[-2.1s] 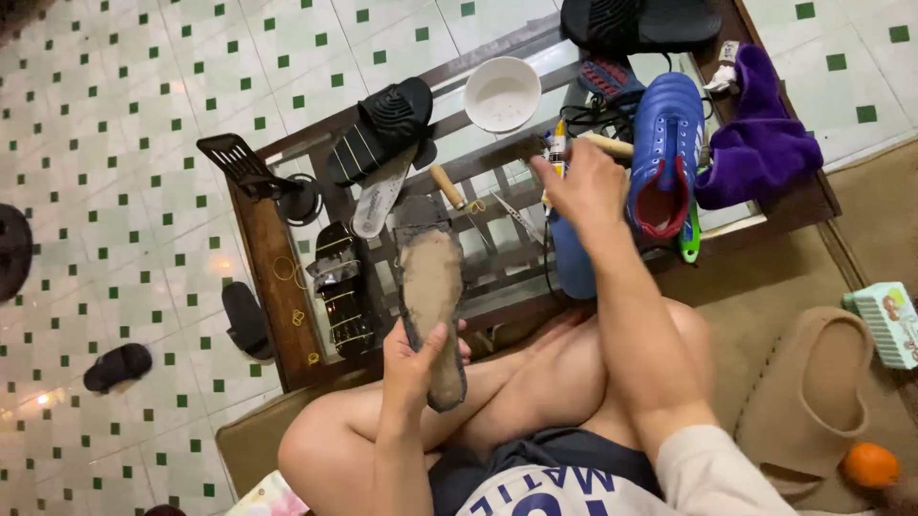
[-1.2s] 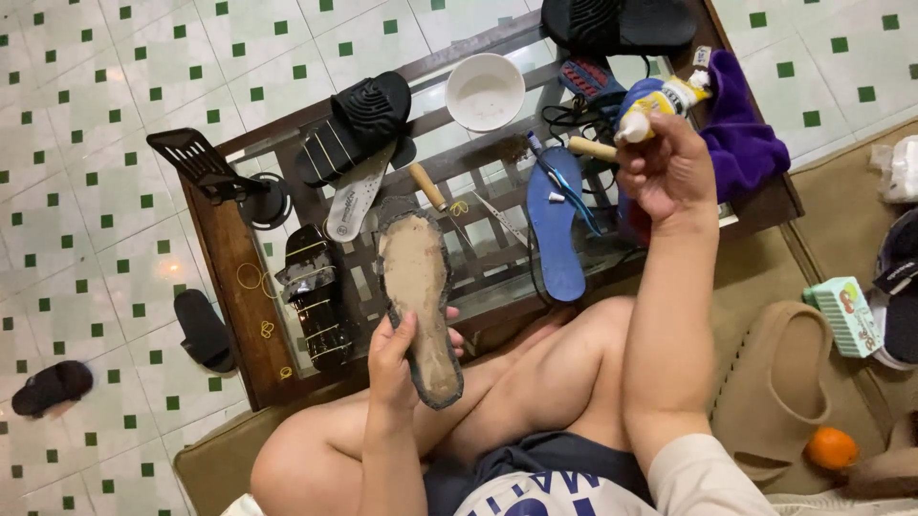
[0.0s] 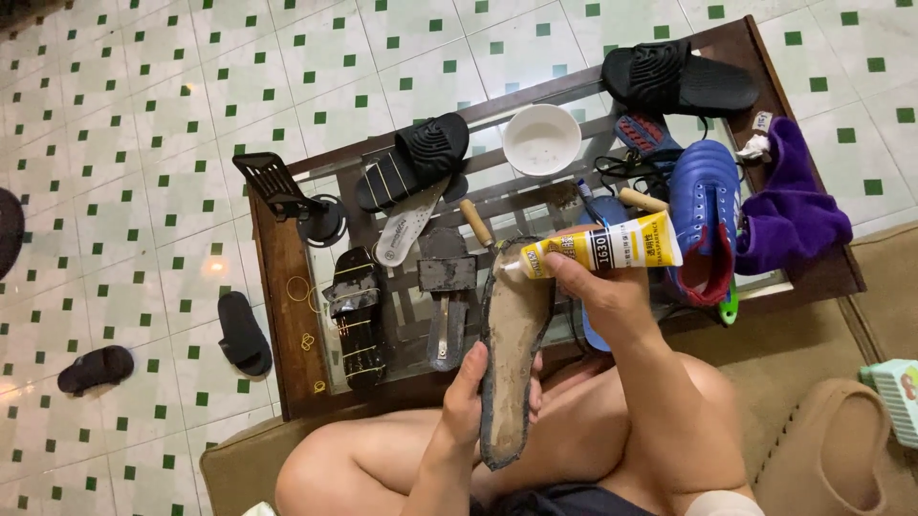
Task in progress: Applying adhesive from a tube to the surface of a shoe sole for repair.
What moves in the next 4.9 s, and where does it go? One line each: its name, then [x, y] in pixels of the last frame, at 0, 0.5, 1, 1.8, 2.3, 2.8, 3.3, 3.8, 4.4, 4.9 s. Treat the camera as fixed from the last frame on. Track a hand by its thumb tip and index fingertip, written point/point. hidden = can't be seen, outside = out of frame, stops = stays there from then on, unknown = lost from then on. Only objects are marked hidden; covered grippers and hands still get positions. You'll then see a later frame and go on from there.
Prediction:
tan shoe sole with gray edge: [511, 348] [514, 354] [515, 355] [499, 334] [490, 342] stops
yellow and white glue tube: [600, 249] [606, 252] [609, 263] [592, 247] [565, 262] [563, 274] [556, 282] stops
left hand: [476, 345]/[534, 359] [480, 353]/[530, 351] [479, 355]/[525, 348] [468, 307]/[531, 300] [452, 305]/[526, 309] [456, 313]/[523, 319] stops
right hand: [555, 266]/[562, 242] [557, 267]/[568, 244] [554, 278]/[561, 257] [545, 269]/[542, 247] [517, 278]/[519, 254] [509, 279]/[517, 261] [500, 284]/[511, 265] [503, 282]/[508, 267] [496, 285]/[505, 281] [499, 282]/[505, 273]

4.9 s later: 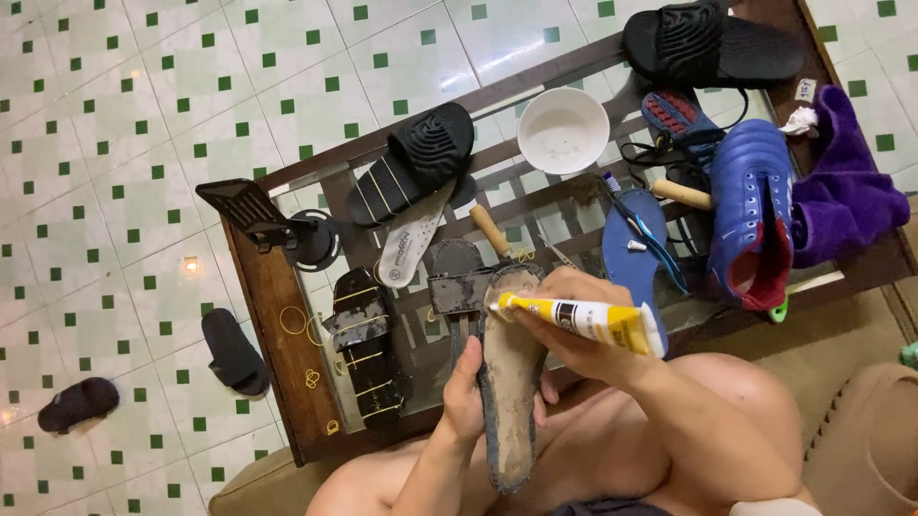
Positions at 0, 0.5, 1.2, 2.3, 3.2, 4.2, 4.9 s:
yellow and white glue tube: [581, 318] [580, 313] [586, 303] [606, 299] [614, 298] [611, 292] [599, 295]
right hand: [521, 316]/[527, 306] [522, 316]/[524, 301] [524, 300]/[533, 289] [541, 292]/[553, 277] [545, 291]/[554, 275] [543, 285]/[556, 273] [534, 288]/[542, 274]

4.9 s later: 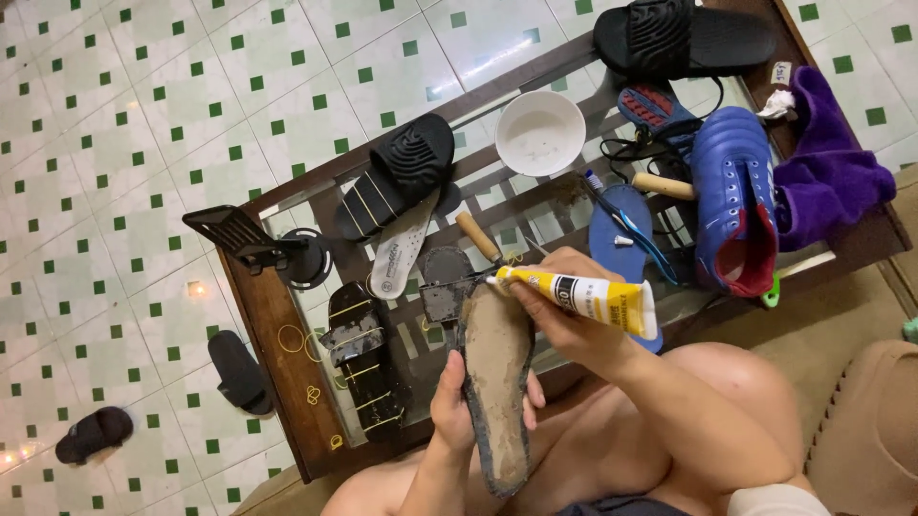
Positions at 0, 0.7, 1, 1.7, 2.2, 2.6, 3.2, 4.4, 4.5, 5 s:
tan shoe sole with gray edge: [498, 380] [489, 377] [482, 381] [472, 387] [470, 389] [472, 389] [476, 391] [467, 385] stops
yellow and white glue tube: [579, 295] [593, 282] [598, 276] [610, 272] [608, 271] [609, 279] [605, 271] [598, 281] [602, 280] [599, 291]
left hand: [449, 355]/[525, 343] [439, 352]/[518, 335] [431, 348]/[506, 316] [428, 340]/[507, 321] [428, 342]/[503, 319] [429, 342]/[505, 321] [434, 343]/[512, 327] [424, 337]/[496, 311] stops
right hand: [516, 292]/[523, 278] [529, 281]/[543, 268] [534, 284]/[549, 264] [549, 296]/[554, 281] [547, 293]/[550, 281] [549, 300]/[551, 289] [548, 292]/[547, 278] [539, 305]/[538, 294] [545, 307]/[544, 297] [538, 315]/[539, 299]

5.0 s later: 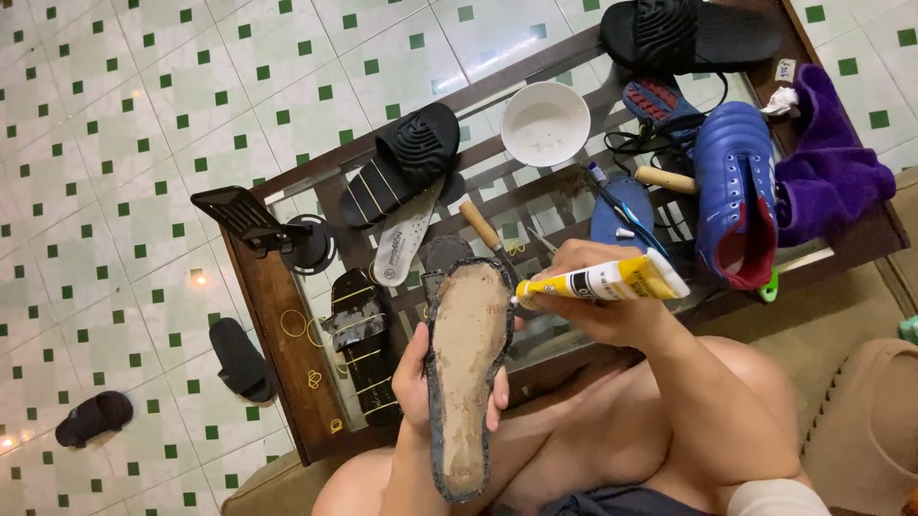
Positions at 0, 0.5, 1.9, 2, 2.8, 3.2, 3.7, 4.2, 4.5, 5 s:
tan shoe sole with gray edge: [466, 374] [463, 372] [460, 367] [464, 369] [462, 366] [458, 364] [455, 360] stops
yellow and white glue tube: [602, 281] [594, 284] [580, 295] [586, 290] [591, 291] [577, 305] [565, 318] [557, 314] [550, 318] [546, 320]
left hand: [420, 325]/[494, 303] [417, 323]/[489, 297] [413, 323]/[484, 300] [415, 325]/[487, 301] [416, 322]/[489, 306] [410, 320]/[485, 309] [401, 320]/[474, 287] [394, 319]/[472, 289] [394, 320]/[465, 284] [395, 319]/[464, 282]
right hand: [541, 305]/[542, 288] [533, 302]/[533, 286] [520, 307]/[518, 304] [524, 305]/[525, 300] [527, 304]/[527, 296] [520, 316]/[518, 303] [503, 321]/[512, 316] [495, 314]/[504, 309] [495, 317]/[499, 322] [488, 322]/[494, 318]

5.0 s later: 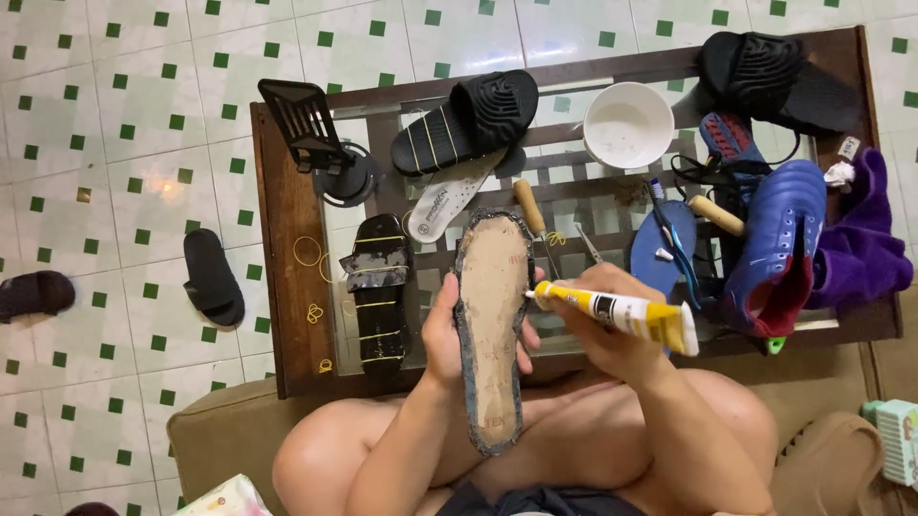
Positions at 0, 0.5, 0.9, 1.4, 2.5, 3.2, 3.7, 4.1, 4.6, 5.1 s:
tan shoe sole with gray edge: [492, 328] [490, 326] [493, 327] [492, 325] [491, 324] [490, 326] [489, 325] [488, 324] [477, 328] [472, 329]
yellow and white glue tube: [618, 311] [608, 324] [617, 311] [617, 323] [624, 315] [615, 325] [605, 328] [605, 323] [592, 329] [583, 348]
left hand: [451, 276]/[523, 258] [439, 262]/[523, 266] [446, 275]/[517, 257] [435, 266]/[520, 291] [434, 265]/[517, 295] [435, 268]/[514, 289] [437, 269]/[509, 288] [437, 264]/[507, 287] [439, 266]/[478, 268] [433, 265]/[473, 255]
right hand: [554, 300]/[564, 298] [541, 322]/[554, 314] [553, 307]/[564, 301] [552, 315]/[567, 309] [561, 304]/[572, 306] [546, 320]/[561, 320] [540, 329]/[554, 323] [540, 324]/[552, 318] [529, 338]/[540, 333] [515, 354]/[523, 347]

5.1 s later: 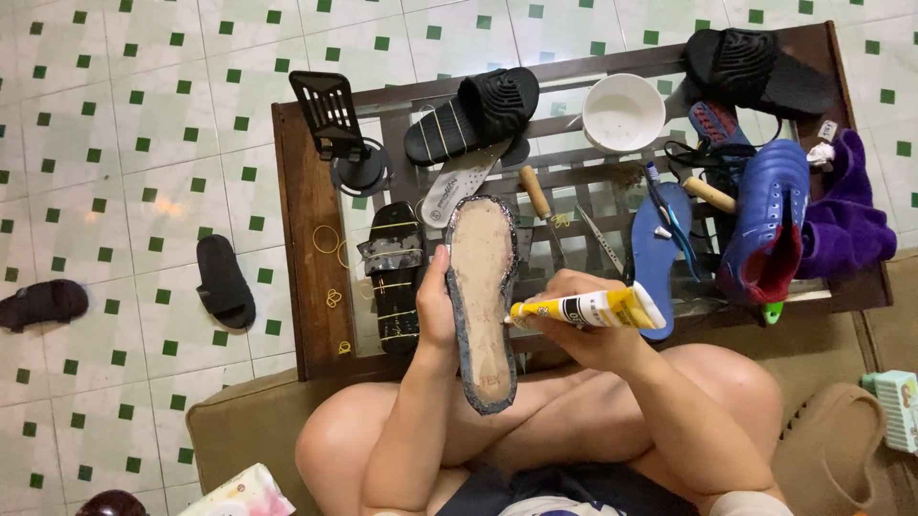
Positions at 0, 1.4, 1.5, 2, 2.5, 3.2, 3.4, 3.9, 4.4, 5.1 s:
tan shoe sole with gray edge: [483, 301] [482, 301] [482, 299] [477, 299] [472, 297] stops
left hand: [446, 241]/[483, 233] [451, 241]/[483, 229] [438, 248]/[490, 242] [438, 239]/[475, 229] [428, 237]/[472, 249] [433, 247]/[465, 236] [432, 248]/[462, 232] [420, 241]/[465, 244] [431, 249]/[478, 241] [434, 248]/[469, 235]
right hand: [526, 319]/[534, 311] [529, 320]/[536, 311] [530, 311]/[537, 302] [529, 325]/[534, 317] [527, 327]/[531, 321] [530, 328]/[534, 321] [529, 329]/[535, 321] [531, 342]/[536, 333] [535, 325]/[539, 317] [534, 318]/[538, 310]

